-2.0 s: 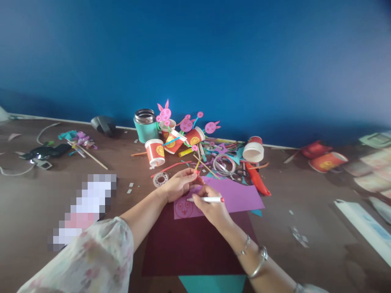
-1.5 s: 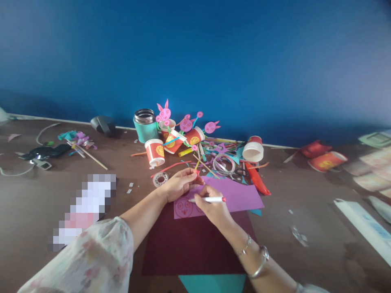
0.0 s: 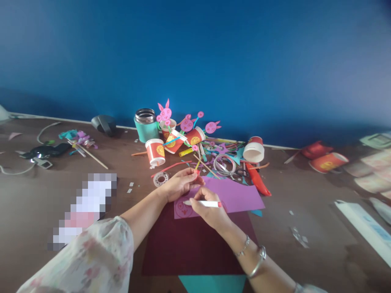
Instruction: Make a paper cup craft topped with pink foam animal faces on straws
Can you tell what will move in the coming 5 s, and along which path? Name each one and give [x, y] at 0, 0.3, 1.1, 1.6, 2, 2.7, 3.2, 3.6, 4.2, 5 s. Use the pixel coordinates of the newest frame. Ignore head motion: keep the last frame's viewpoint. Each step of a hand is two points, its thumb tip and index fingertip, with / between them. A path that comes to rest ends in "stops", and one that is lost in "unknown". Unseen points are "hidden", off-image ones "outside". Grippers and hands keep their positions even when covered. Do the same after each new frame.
white marker pen: [204, 203] [203, 204] [202, 204] [201, 205] [204, 198] [224, 191] [228, 189] [238, 183] [227, 184] [231, 180]
red marker cap: [197, 172] [197, 172] [198, 172] [198, 172] [198, 172] [196, 172] [197, 172] [198, 173] [205, 188] [210, 175]
left hand: [199, 174]/[198, 176] [199, 174]/[198, 177] [199, 174]/[197, 176] [199, 175]/[197, 176] [199, 175]/[196, 176] [198, 173]/[198, 175] [199, 174]/[198, 175] [200, 176]/[200, 176] [208, 190]/[207, 191] [208, 183]/[207, 177]
right hand: [191, 199]/[196, 203] [190, 199]/[196, 203] [188, 201]/[194, 204] [187, 202]/[193, 206] [193, 192]/[198, 200] [219, 179]/[219, 195] [219, 181]/[224, 188] [228, 176]/[234, 183] [217, 178]/[222, 190] [220, 172]/[222, 180]

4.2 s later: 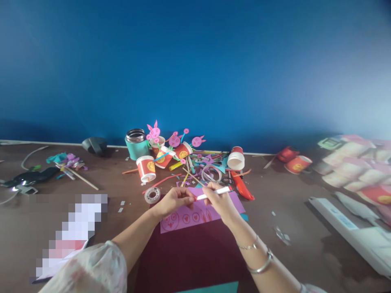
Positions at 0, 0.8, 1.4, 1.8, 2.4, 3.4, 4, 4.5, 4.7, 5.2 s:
white marker pen: [213, 193] [216, 188] [193, 183] hidden hidden hidden hidden hidden hidden hidden
red marker cap: [193, 199] [196, 186] hidden hidden hidden hidden hidden hidden hidden hidden
large pink foam sheet: [199, 208] [199, 208] [201, 205] [206, 195] [193, 170] [176, 164] [191, 167] stops
black-handled scissors: hidden hidden hidden [236, 171] [217, 181] [207, 191] [206, 193] [207, 195] [207, 195] [203, 192]
left hand: [196, 200]/[195, 201] [195, 194]/[194, 187] [176, 223]/[175, 206] [176, 204]/[177, 202] [174, 191]/[170, 186] [180, 173]/[183, 173] [190, 180]/[189, 179] [190, 179]/[186, 175] [189, 180]/[188, 177] [184, 176]/[186, 180]
right hand: [203, 188]/[208, 198] [205, 182]/[208, 190] [231, 189]/[222, 180] [244, 175]/[239, 164] [220, 178]/[220, 173] [200, 191]/[197, 192] [199, 195]/[194, 194] [199, 195]/[195, 194] [199, 194]/[195, 195] [195, 196]/[197, 199]

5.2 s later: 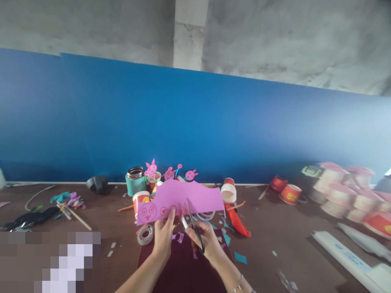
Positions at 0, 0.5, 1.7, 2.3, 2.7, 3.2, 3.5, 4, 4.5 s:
large pink foam sheet: [181, 199] [181, 201] [187, 203] [190, 205] [192, 206] [195, 211] [197, 211] [200, 213] [204, 210]
black-handled scissors: [194, 225] [194, 225] [202, 227] [206, 229] [205, 229] [206, 231] [206, 231] [209, 237] [209, 238]
left hand: [175, 210]/[178, 214] [181, 212]/[183, 220] [184, 212]/[186, 222] [187, 215]/[187, 229] [189, 218]/[189, 234] [194, 226]/[194, 241] [189, 216]/[190, 229] [186, 215]/[187, 224] [187, 215]/[188, 228]
right hand: [184, 230]/[188, 235] [185, 231]/[187, 235] [193, 228]/[196, 237] [200, 236]/[200, 240] [201, 239]/[202, 242] [202, 242]/[205, 243] [202, 241]/[206, 245] [207, 246]/[201, 244] [197, 241]/[195, 243]

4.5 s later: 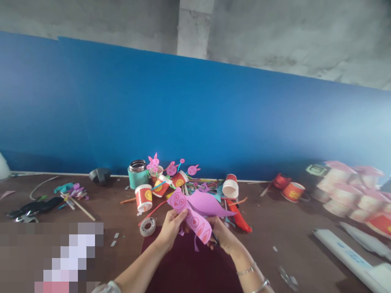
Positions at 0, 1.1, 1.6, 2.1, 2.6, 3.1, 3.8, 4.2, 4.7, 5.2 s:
large pink foam sheet: [206, 205] [208, 207] [204, 214] [204, 247] [204, 256] stops
pink foam strip with red drawings: [191, 217] [187, 221] [176, 211] [178, 218] [187, 228] [191, 231] stops
black-handled scissors: [211, 232] [201, 230] [219, 213] [221, 247] [198, 225] stops
left hand: [189, 209]/[189, 222] [186, 211]/[185, 207] [178, 198]/[179, 199] [183, 199]/[183, 201] [188, 204]/[188, 204] [190, 206]/[190, 207] stops
right hand: [199, 235]/[196, 236] [192, 232]/[191, 235] [218, 214]/[208, 215] [221, 257]/[210, 247] [189, 224]/[188, 222] [188, 226]/[188, 224] [188, 225]/[188, 226] stops

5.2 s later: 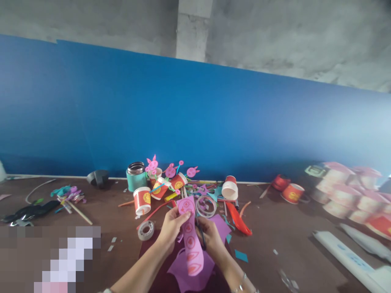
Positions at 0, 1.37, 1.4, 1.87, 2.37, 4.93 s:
pink foam strip with red drawings: [191, 237] [184, 236] [184, 235] [180, 235] [178, 235] [165, 218]

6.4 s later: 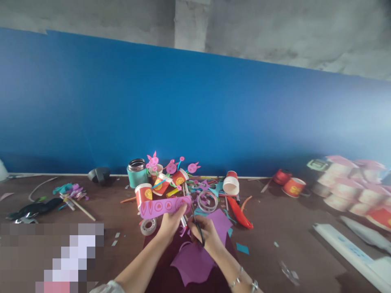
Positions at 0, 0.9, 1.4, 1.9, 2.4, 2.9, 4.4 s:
pink foam strip with red drawings: [166, 206] [166, 205] [166, 204] [166, 202] [166, 199] [167, 198] [179, 201]
left hand: [185, 204]/[185, 205] [189, 207]/[187, 208] [189, 206]/[186, 209] [189, 207]/[187, 209] [188, 205]/[185, 207] [188, 207]/[187, 205] [196, 227]/[195, 215]
right hand: [185, 223]/[188, 228] [185, 225]/[187, 228] [186, 224]/[188, 229] [186, 224]/[188, 229] [186, 225]/[186, 229] [186, 226]/[187, 231] [193, 220]/[197, 224]

